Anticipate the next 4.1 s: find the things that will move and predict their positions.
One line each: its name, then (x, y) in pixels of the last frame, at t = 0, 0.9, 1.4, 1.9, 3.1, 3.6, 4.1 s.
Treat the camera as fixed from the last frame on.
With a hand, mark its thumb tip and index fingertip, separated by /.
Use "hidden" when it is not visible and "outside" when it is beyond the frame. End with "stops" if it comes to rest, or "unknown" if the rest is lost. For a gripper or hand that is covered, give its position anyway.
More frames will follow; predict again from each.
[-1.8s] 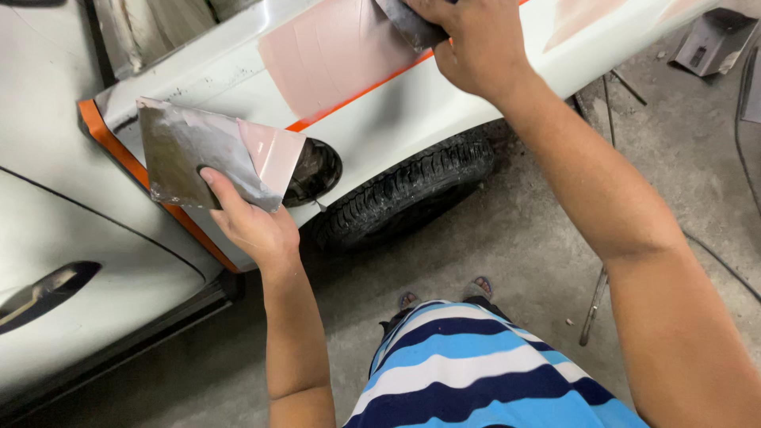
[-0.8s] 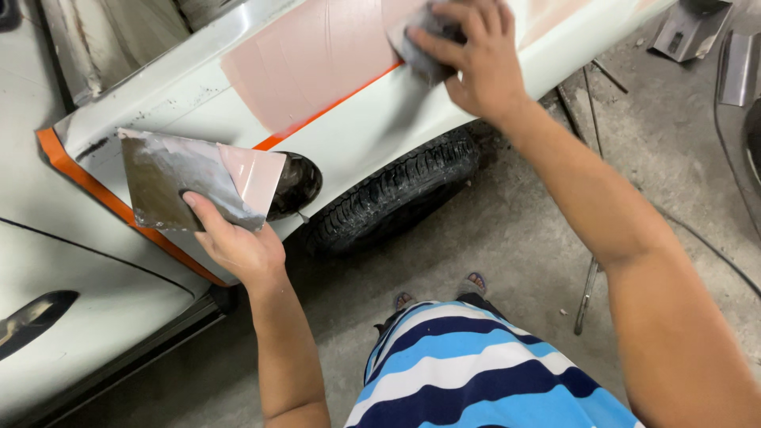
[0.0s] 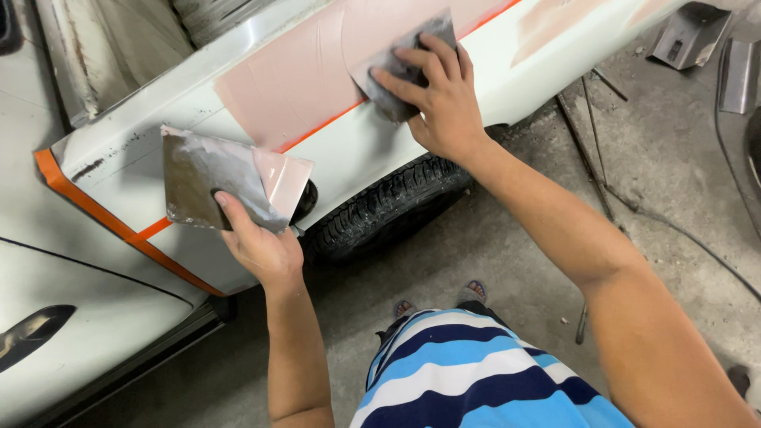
large metal spreader with pink filler: (231, 181) (234, 176) (245, 172) (313, 133) (225, 168) (245, 156) (305, 146)
small metal spreader: (404, 67) (394, 59) (457, 10) (439, 103) (460, 28) (489, 38) outside
left hand: (218, 198)/(211, 172) (222, 193)/(218, 168) (233, 188)/(227, 161) (309, 151)/(304, 132) (222, 185)/(210, 157) (239, 176)/(225, 152) (299, 164)/(289, 140)
right hand: (421, 106)/(377, 73) (413, 97)/(364, 60) (469, 34)/(448, 5) (463, 136)/(419, 110) (482, 65)/(454, 36) (503, 72)/(468, 45) (515, 13)/outside

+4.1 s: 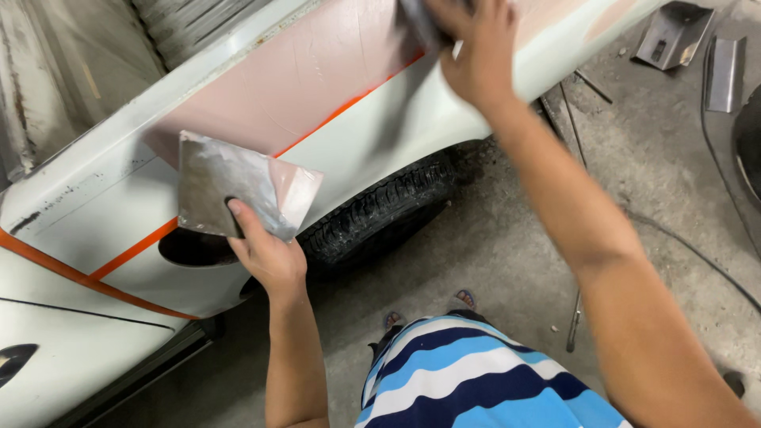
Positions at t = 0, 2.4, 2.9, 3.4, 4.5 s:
large metal spreader with pink filler: (244, 187) (261, 162) (277, 156) (314, 132) (418, 283)
small metal spreader: (426, 19) hidden (462, 45) outside (304, 81)
left hand: (235, 207)/(230, 181) (255, 182)/(238, 160) (273, 174)/(256, 155) (311, 152)/(302, 131) (426, 301)/(424, 287)

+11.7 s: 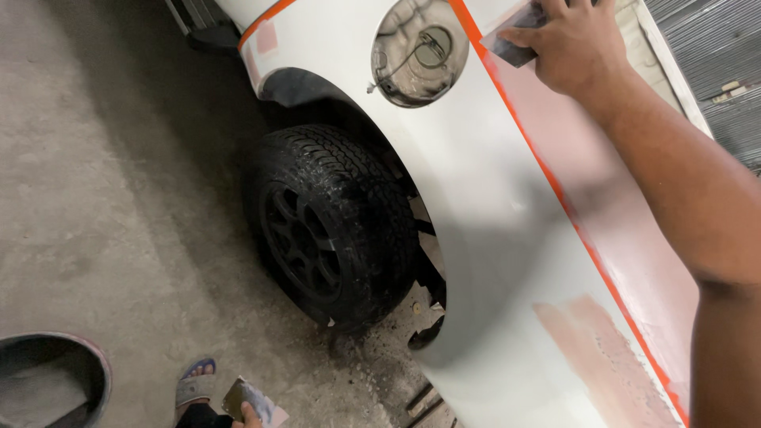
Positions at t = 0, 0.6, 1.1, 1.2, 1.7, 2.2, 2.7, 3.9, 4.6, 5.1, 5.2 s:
large metal spreader with pink filler: hidden hidden (254, 402) (254, 403) (255, 400) (258, 397) (261, 400) outside outside outside (266, 422)
small metal spreader: (515, 36) (516, 37) (512, 29) (512, 38) (514, 31) (512, 29) (531, 68) (678, 313) outside (631, 199) (577, 118)
right hand: (542, 51)/(509, 38) (545, 52)/(512, 39) (536, 49)/(506, 35) (539, 58)/(509, 42) (546, 52)/(514, 36) (545, 50)/(510, 33) (554, 90)/(526, 73) (685, 347)/(646, 314) outside (649, 225)/(616, 204) (603, 142)/(567, 125)

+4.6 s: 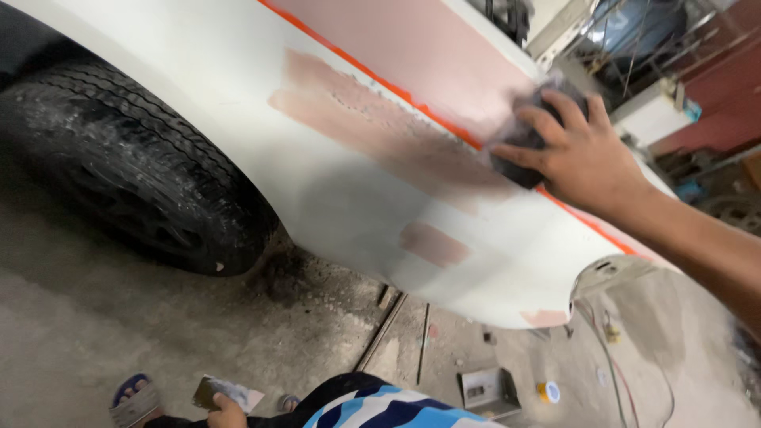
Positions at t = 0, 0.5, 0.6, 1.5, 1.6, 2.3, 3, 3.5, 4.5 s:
large metal spreader with pink filler: (228, 396) (182, 385) (177, 384) (171, 371) (174, 369) (192, 379) (221, 398) (221, 403) (6, 199)
small metal spreader: (531, 133) outside outside outside outside outside (424, 39) (539, 129) (177, 187)
left hand: (203, 375)/(217, 403) (165, 373)/(182, 388) (157, 373)/(176, 387) (155, 361)/(174, 372) (156, 361)/(178, 370) (175, 369)/(191, 381) (194, 375)/(204, 397) (200, 389)/(210, 412) outside/(25, 192)
right hand: (545, 172)/(497, 147) outside outside unknown

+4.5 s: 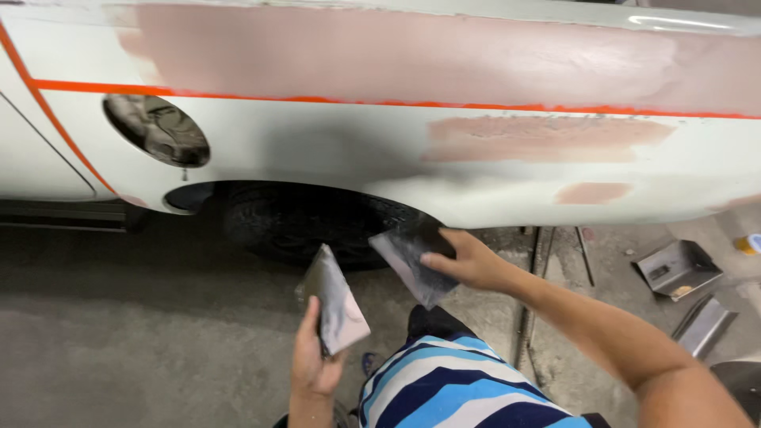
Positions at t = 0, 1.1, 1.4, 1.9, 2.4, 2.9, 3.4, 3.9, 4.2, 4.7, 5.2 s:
large metal spreader with pink filler: (334, 303) outside outside outside outside outside (99, 196) (85, 218) (90, 205) (70, 162) (120, 166)
small metal spreader: (416, 262) (198, 201) (215, 240) (243, 331) (242, 398) (233, 387) (219, 366) (194, 375) (199, 239) (119, 32) (251, 34)
left hand: (317, 303)/(337, 295) outside outside outside outside outside/(8, 36) (79, 189)/(104, 199) (73, 208)/(103, 225) (76, 194)/(111, 208) (58, 147)/(94, 163) (107, 152)/(146, 162)
right hand: (430, 264)/(408, 238) (203, 205)/(208, 195) (218, 240)/(232, 232) (241, 333)/(252, 323) (240, 394)/(254, 399) (235, 383)/(250, 383) (223, 363)/(249, 348) (181, 384)/(205, 371) (190, 246)/(209, 233) (124, 73)/(107, 8) (251, 69)/(245, 12)

